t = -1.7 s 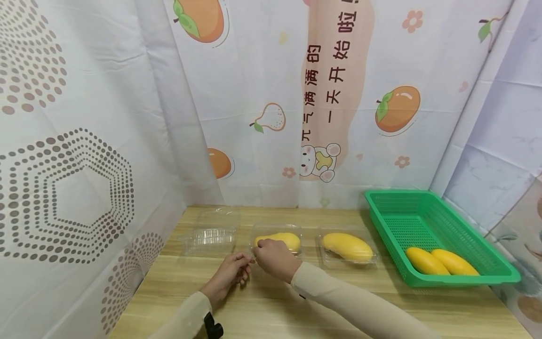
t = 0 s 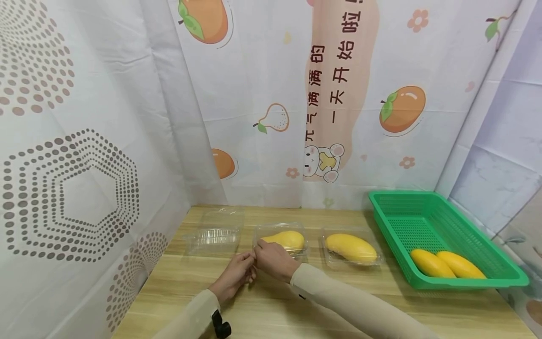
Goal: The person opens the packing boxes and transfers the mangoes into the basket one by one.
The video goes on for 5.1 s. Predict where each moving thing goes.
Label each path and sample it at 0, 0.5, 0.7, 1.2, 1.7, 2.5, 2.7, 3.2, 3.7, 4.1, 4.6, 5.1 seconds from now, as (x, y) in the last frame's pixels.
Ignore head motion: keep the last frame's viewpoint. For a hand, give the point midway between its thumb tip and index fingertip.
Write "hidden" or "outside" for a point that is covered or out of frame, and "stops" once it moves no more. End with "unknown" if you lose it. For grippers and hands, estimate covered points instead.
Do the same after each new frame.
right hand: (255, 262) (255, 257) (255, 257) (260, 260) (273, 254) (295, 256) (294, 256) (296, 245) (299, 221) (303, 211) stops

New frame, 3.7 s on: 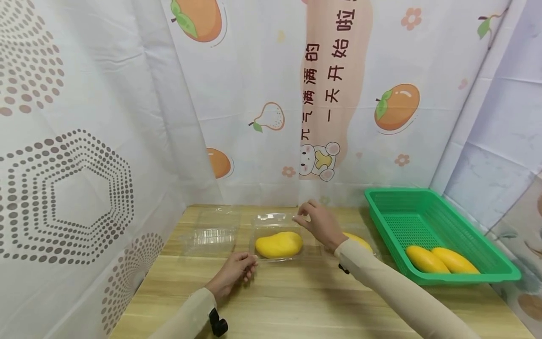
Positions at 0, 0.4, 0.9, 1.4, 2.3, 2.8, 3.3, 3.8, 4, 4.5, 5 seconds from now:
right hand: (295, 220) (300, 210) (299, 205) (298, 209) (301, 221) (302, 224) (301, 228) (298, 226) (294, 227) (285, 237) (283, 252)

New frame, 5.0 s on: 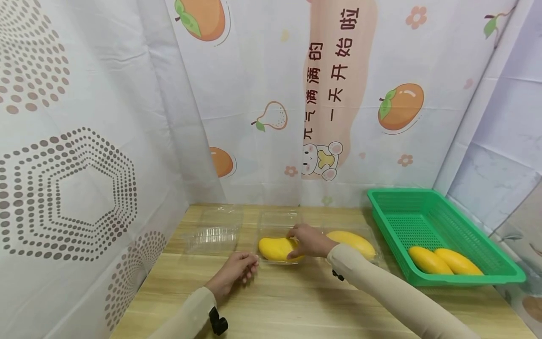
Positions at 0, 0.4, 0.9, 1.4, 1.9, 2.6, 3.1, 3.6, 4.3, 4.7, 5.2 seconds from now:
yellow mango: (280, 249) (279, 248) (279, 247) (279, 246) (278, 246) (279, 245) (281, 239) (285, 235) (292, 232) (297, 229) (307, 226)
right hand: (285, 251) (286, 253) (286, 253) (287, 256) (286, 255) (287, 253) (288, 245) (293, 242) (301, 239) (306, 236) (315, 234)

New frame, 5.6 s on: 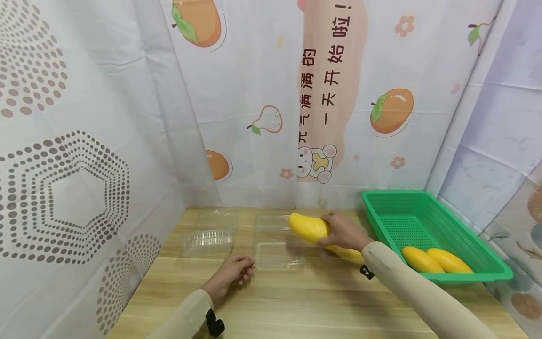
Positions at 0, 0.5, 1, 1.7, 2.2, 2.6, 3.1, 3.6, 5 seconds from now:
yellow mango: (309, 227) (316, 224) (327, 219) (340, 213) (351, 211) (362, 209) (376, 210) (388, 213) (404, 231)
right hand: (318, 235) (325, 233) (333, 228) (347, 224) (359, 222) (370, 221) (383, 222) (396, 227) (416, 242)

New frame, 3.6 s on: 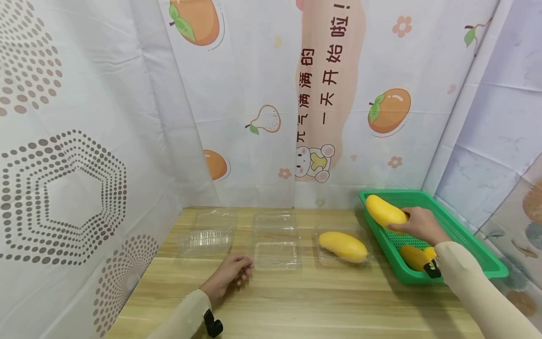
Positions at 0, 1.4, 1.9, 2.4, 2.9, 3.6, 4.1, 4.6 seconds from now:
yellow mango: (386, 213) (402, 231) stops
right hand: (394, 226) (414, 241) (412, 239) (411, 238) (410, 233) (388, 220) (370, 218) (354, 226)

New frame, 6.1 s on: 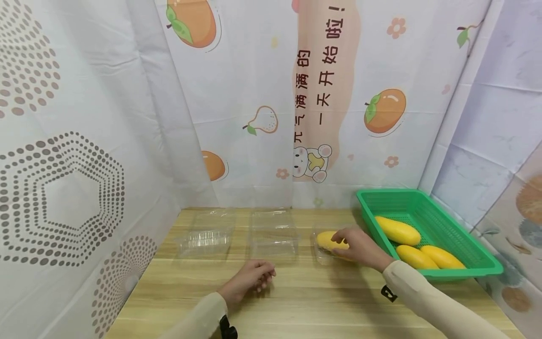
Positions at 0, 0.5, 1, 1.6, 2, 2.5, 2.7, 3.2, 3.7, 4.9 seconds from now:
left hand: (273, 274) (292, 271) (310, 271) (314, 266) stops
right hand: (332, 249) (326, 254) (320, 258) (315, 262) (318, 261) (318, 261) (318, 261) (316, 259) (315, 254) (332, 255)

